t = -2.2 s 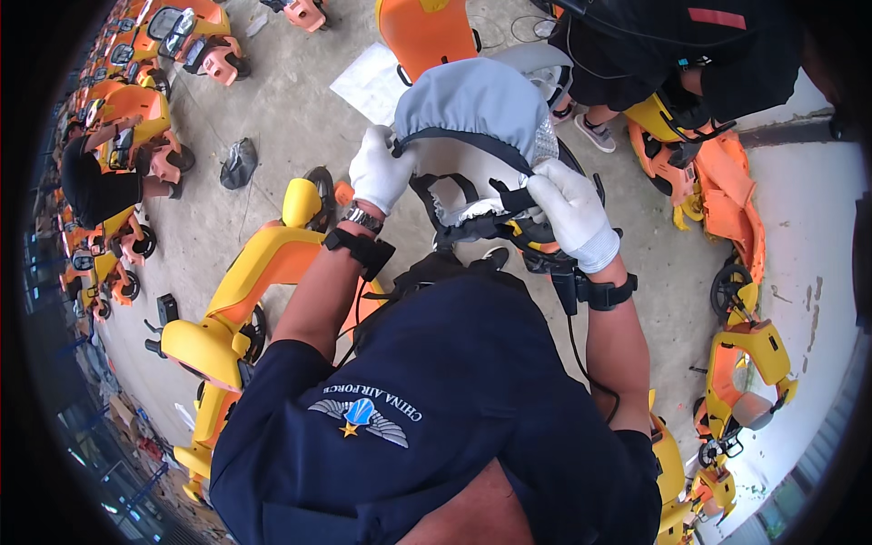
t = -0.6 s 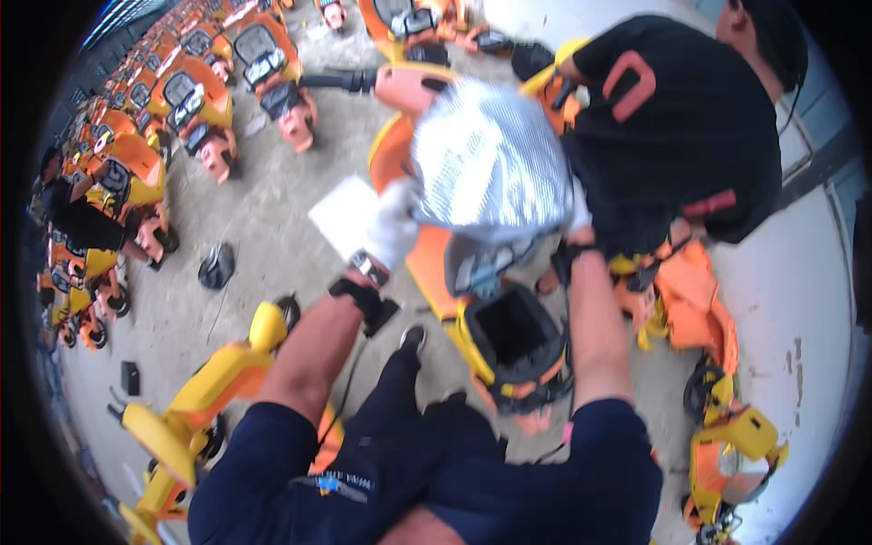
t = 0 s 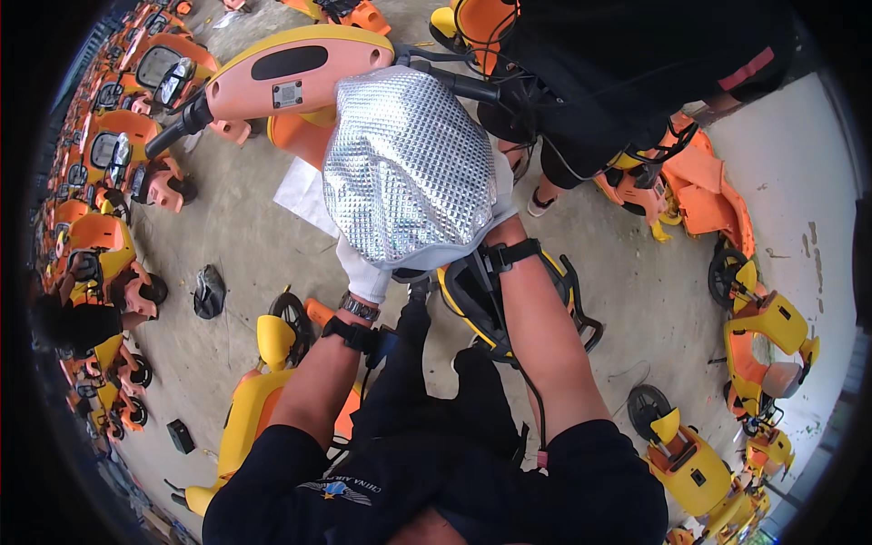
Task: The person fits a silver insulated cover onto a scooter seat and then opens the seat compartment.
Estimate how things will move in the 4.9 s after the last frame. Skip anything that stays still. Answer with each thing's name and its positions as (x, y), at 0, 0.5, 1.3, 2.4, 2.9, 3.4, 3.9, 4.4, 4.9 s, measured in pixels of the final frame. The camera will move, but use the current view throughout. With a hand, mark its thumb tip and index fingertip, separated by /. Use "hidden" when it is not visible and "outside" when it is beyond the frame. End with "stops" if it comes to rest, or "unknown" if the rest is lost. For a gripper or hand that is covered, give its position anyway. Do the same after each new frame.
silver insulated seat cover: (410, 168) (418, 183) (415, 184) (396, 198) (384, 188) (372, 170) (397, 156) (376, 168) (383, 164)
left hand: (383, 229)/(374, 208) (397, 248)/(387, 228) (425, 248)/(427, 226) (390, 283)/(379, 279) (375, 275)/(370, 267) (353, 268)/(355, 246) (366, 263)/(379, 241) (348, 269)/(350, 245) (348, 269)/(343, 254)
right hand: (466, 155)/(462, 157) (463, 181)/(466, 175) (450, 181)/(444, 178) (486, 156)/(478, 138) (468, 150)/(462, 139) (457, 141)/(453, 132) (468, 141)/(463, 136) (469, 134)/(467, 130) (462, 142)/(463, 138)

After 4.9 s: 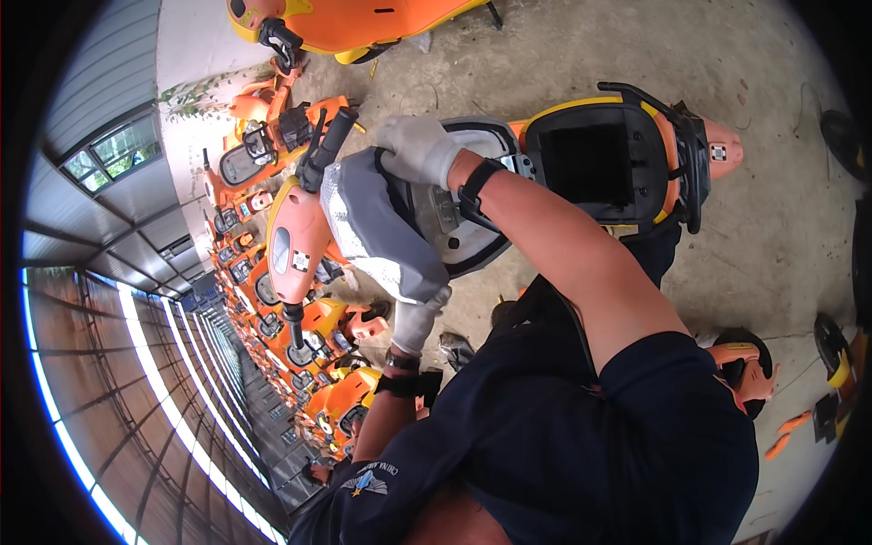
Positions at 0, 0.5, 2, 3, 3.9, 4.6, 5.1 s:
silver insulated seat cover: (377, 225) (372, 221) (396, 218) (502, 189) (509, 130) (515, 129) (532, 157)
left hand: (448, 291)/(441, 282) (454, 267)/(439, 273) (451, 289)/(441, 275) (488, 233)/(487, 216) (473, 198)/(479, 187) (467, 188)/(481, 192) (516, 191)/(527, 193)
right hand: (387, 154)/(387, 148) (386, 157)/(387, 151) (431, 152)/(423, 140) (478, 91)/(480, 102) (487, 36)/(493, 35) (502, 35)/(506, 33) (462, 75)/(477, 74)

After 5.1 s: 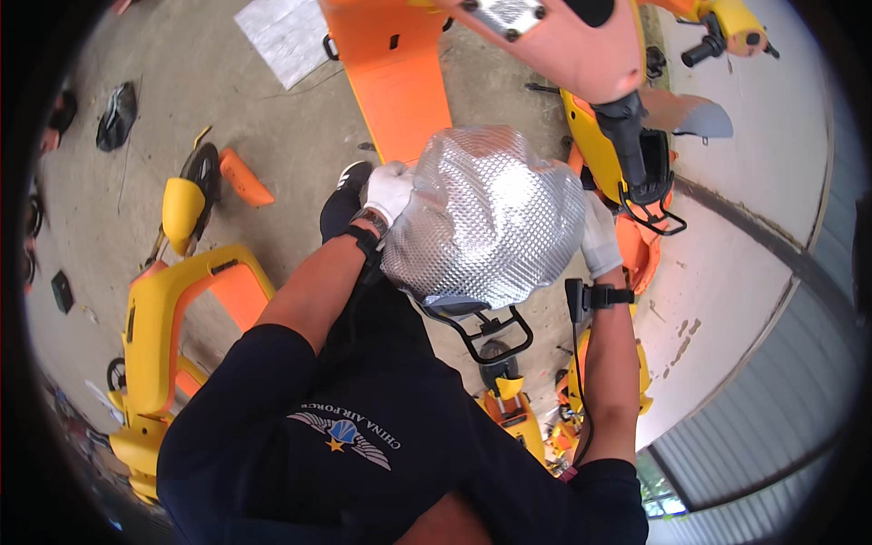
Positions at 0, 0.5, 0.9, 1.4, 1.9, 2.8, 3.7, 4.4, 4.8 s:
silver insulated seat cover: (484, 221) (432, 184) (416, 156) (400, 148) (408, 142) (407, 111) (435, 142) (490, 173) (504, 186)
gray hinged scooter seat: (526, 247) (526, 247) (526, 247) (526, 247) (526, 247) (526, 247) (509, 229) (515, 252) (510, 244)
left hand: (415, 171)/(410, 178) (384, 158)/(377, 159) (386, 146)/(378, 144) (388, 144)/(380, 139) (399, 146)/(391, 139) (406, 111)/(396, 98) (420, 106)/(413, 94) (446, 242)/(428, 184) (441, 241)/(449, 207)
right hand: (582, 201)/(572, 199) (547, 173)/(543, 173) (561, 165)/(541, 153) (540, 143)/(531, 135) (548, 139)/(537, 131) (552, 124)/(532, 104) (580, 180)/(555, 145) (568, 153)/(556, 157) (571, 177)/(562, 178)

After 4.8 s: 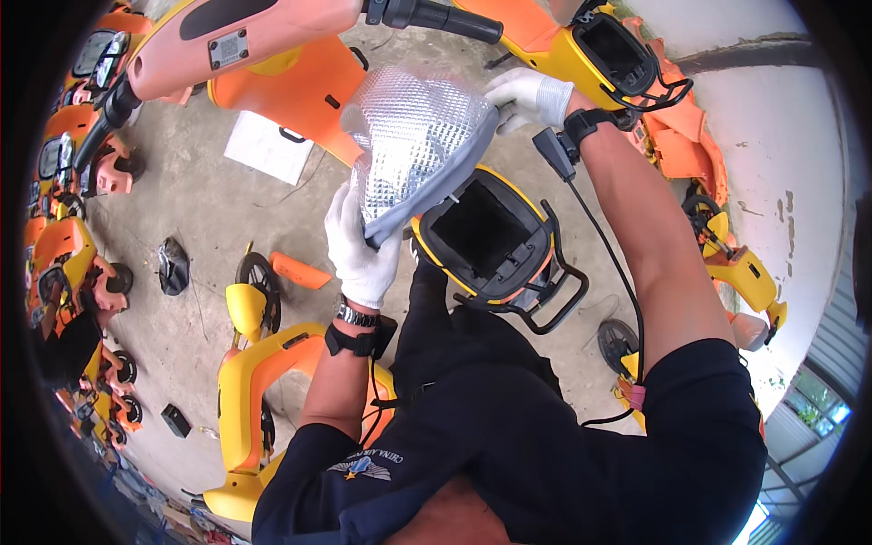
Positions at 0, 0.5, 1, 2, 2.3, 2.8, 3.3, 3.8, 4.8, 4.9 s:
silver insulated seat cover: (416, 143) (423, 143) (391, 129) (410, 139) (470, 201) (507, 243) (494, 244) (494, 243) (487, 234) (487, 235)
gray hinged scooter seat: (434, 183) (437, 182) (439, 180) (442, 171) (437, 183) (431, 199) (412, 197) (412, 197) hidden hidden
left hand: (391, 219)/(357, 183) (392, 222)/(361, 186) (377, 202)/(329, 174) (403, 188)/(379, 176) (479, 267)/(464, 252) (534, 307)/(526, 288) (461, 263)/(441, 257) (412, 209)/(415, 217) (414, 203)/(415, 217) (415, 201)/(417, 216)
right hand: (487, 98)/(486, 105) (489, 101)/(486, 105) (466, 93)/(450, 90) (458, 95)/(450, 108) (465, 135)/(461, 145) (493, 163)/(491, 165) (440, 157)/(445, 154) (437, 157)/(442, 152) (446, 154)/(461, 151) (447, 155)/(461, 150)

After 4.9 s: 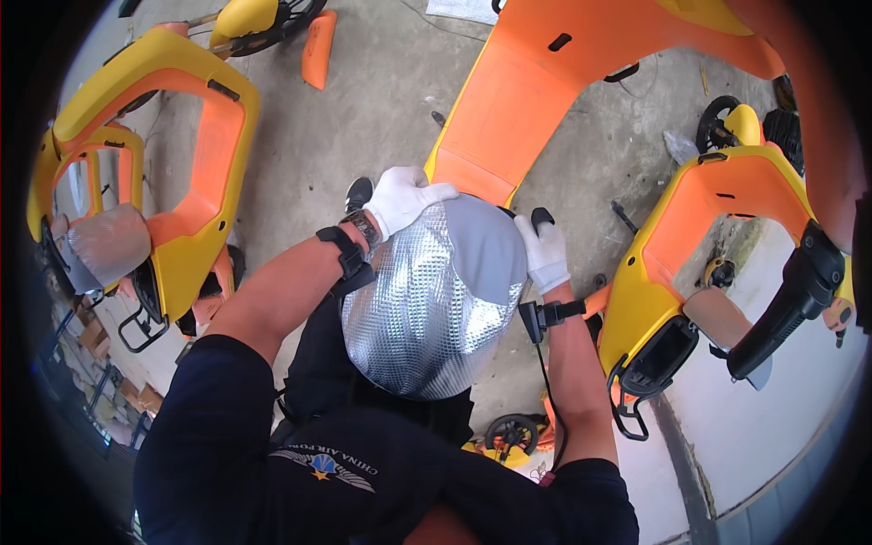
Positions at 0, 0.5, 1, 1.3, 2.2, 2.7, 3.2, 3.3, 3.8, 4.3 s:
left hand: (452, 190)/(431, 193) (448, 205)/(426, 207) (446, 200)/(426, 201) (448, 193)/(428, 193) (461, 169)/(432, 183) (448, 189)/(437, 195) (447, 191)/(429, 201) (449, 191)/(430, 204) (446, 194)/(429, 209) (484, 203)/(480, 192)
right hand: (522, 216)/(531, 229) (520, 226)/(526, 231) (518, 228)/(523, 229) (525, 215)/(529, 216) (471, 202)/(480, 204) (460, 190)/(469, 189) (456, 184)/(472, 186) (457, 187)/(473, 190) (538, 204)/(538, 199) (521, 266)/(520, 256)

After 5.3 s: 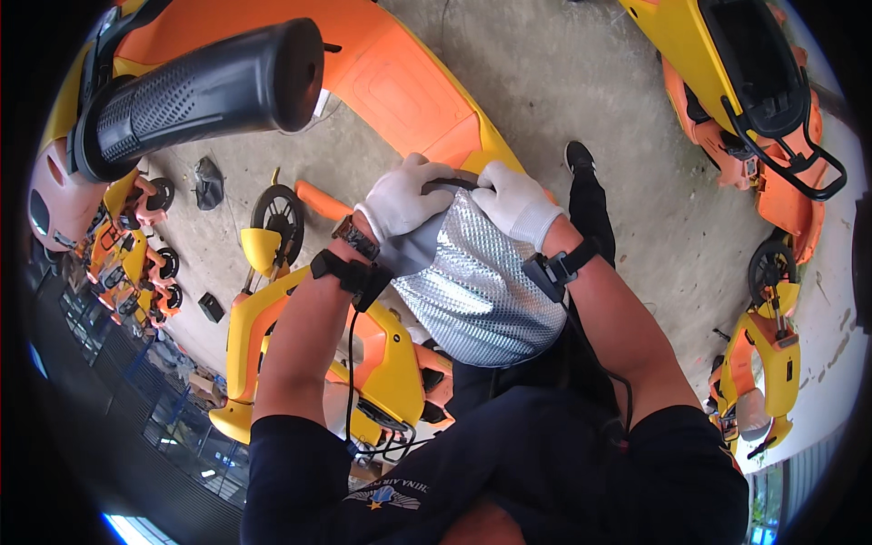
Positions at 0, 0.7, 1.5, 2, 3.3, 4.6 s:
silver insulated seat cover: (470, 279) (473, 282) (468, 272) (469, 268) (346, 204) (305, 250)
gray hinged scooter seat: hidden hidden hidden hidden (375, 223) (342, 268)
left hand: (447, 198)/(450, 175) (461, 183)/(449, 177) (460, 177)/(446, 178) (412, 185)/(414, 179) (316, 296)/(305, 261) (273, 318)/(304, 274)
right hand: (483, 191)/(492, 190) (464, 176)/(478, 180) (460, 166)/(471, 172) (465, 171)/(469, 171) (465, 92)/(491, 134) (396, 258)/(390, 252)

